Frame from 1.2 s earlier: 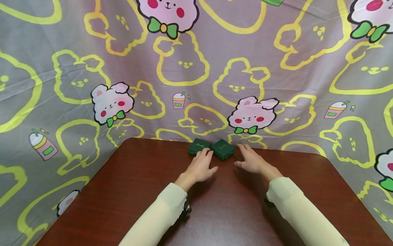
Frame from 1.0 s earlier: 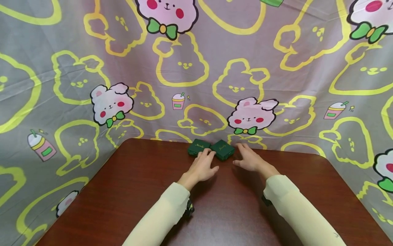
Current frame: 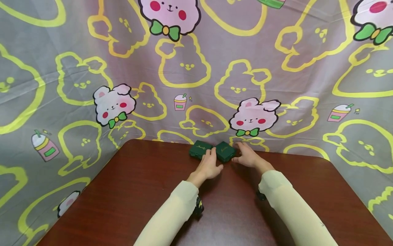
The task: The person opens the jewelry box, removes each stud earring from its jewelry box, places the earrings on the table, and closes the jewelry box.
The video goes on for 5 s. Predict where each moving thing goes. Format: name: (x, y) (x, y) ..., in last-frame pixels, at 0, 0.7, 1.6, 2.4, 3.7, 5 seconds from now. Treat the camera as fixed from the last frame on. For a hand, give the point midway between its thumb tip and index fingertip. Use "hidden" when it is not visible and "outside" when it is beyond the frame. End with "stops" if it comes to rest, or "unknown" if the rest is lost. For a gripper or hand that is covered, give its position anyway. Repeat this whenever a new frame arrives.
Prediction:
green jewelry box lid with gold lettering: (225, 150) (225, 150) (224, 148) (226, 150) (226, 154) (224, 158)
green jewelry box base with black insert: (225, 156) (225, 156) (225, 156) (226, 157) (226, 161) (224, 167)
right hand: (233, 152) (232, 152) (229, 153) (229, 153) (232, 156) (230, 161)

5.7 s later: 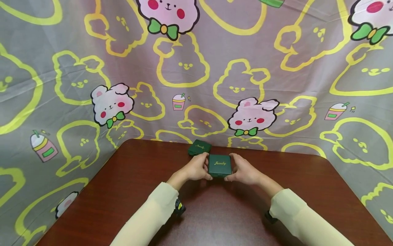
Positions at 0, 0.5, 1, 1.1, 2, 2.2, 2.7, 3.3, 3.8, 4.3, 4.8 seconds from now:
green jewelry box lid with gold lettering: (220, 164) (218, 167) (216, 173) (216, 175) (214, 178) stops
green jewelry box base with black insert: (219, 173) (218, 176) (216, 184) (215, 185) (213, 189) (213, 188) (213, 189) stops
left hand: (211, 167) (209, 170) (207, 176) (207, 177) (203, 184) (204, 184) (204, 181) stops
right hand: (227, 167) (226, 170) (224, 177) (224, 178) (221, 181) (221, 179) (217, 178) (212, 180) stops

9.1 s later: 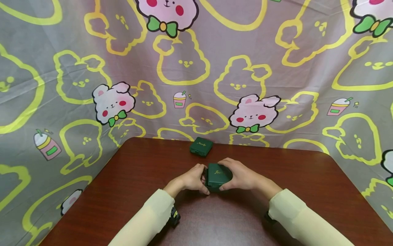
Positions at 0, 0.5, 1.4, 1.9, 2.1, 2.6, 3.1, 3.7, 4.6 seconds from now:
green jewelry box lid with gold lettering: (219, 174) (224, 169) (233, 166) (236, 167) (237, 168) (239, 169) (242, 169) (245, 166) (249, 166)
green jewelry box base with black insert: (216, 188) (216, 182) stops
right hand: (217, 177) (222, 172) (232, 169) (235, 170) (236, 171) (238, 171) (242, 171) (245, 168) (249, 167)

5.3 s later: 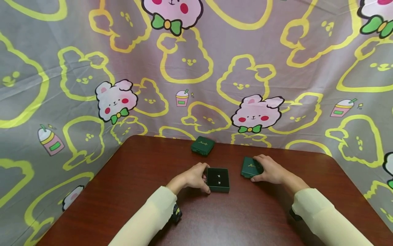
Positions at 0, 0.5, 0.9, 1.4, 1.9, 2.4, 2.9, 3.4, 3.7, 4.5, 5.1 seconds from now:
right hand: (252, 169) (253, 167) (253, 168) (254, 167) (252, 166) (250, 166) (243, 170) (237, 173) (234, 174) (224, 176) (220, 177)

